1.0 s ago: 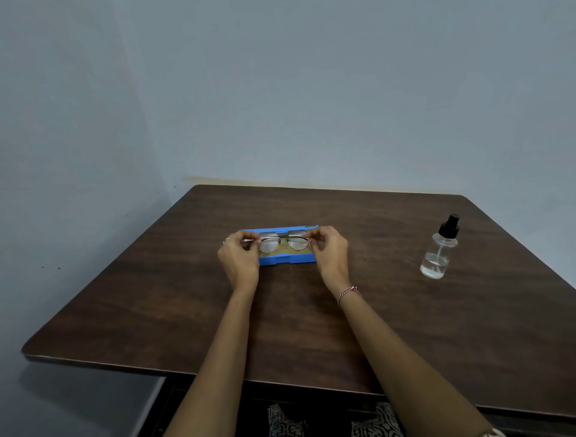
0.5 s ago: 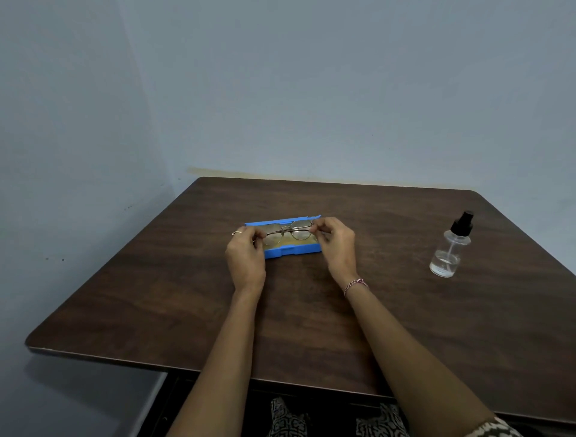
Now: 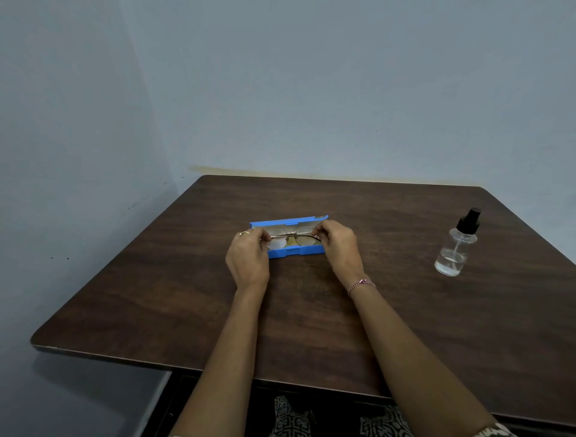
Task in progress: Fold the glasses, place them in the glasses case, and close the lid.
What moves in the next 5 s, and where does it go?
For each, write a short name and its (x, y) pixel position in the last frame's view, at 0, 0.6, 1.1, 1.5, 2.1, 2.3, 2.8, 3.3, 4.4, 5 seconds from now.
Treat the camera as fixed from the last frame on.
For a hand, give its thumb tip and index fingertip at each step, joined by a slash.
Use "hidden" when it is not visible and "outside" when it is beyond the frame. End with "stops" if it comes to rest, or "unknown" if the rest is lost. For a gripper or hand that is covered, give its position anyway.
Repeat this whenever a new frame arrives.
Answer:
blue glasses case: (291, 239) (291, 239) (296, 239) (297, 241) (298, 241) (298, 242) (297, 242) (297, 242) (332, 245) (332, 245)
left hand: (260, 241)/(267, 238) (262, 239)/(266, 234) (292, 233)/(282, 210) (286, 233)/(282, 224) (289, 239)/(286, 221) (289, 238)/(286, 219) (289, 242)/(286, 223) (265, 235)/(249, 225) (328, 211)/(316, 200) (446, 236)/(431, 208)
right hand: (321, 233)/(312, 232) (329, 234)/(320, 231) (308, 237)/(317, 208) (316, 233)/(317, 223) (314, 240)/(316, 220) (314, 240)/(316, 219) (314, 243)/(316, 221) (331, 236)/(342, 220) (396, 211)/(404, 195) (481, 243)/(498, 201)

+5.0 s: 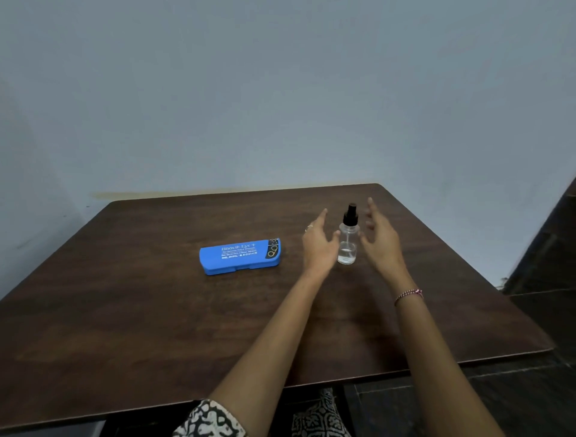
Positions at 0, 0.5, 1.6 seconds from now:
clear spray bottle with black nozzle: (348, 237) (344, 234) (303, 236)
left hand: (337, 232)/(323, 209) (339, 238)/(332, 225) (302, 241)/(280, 215)
right hand: (363, 233)/(370, 197) (345, 242)/(353, 219) (308, 245)/(315, 219)

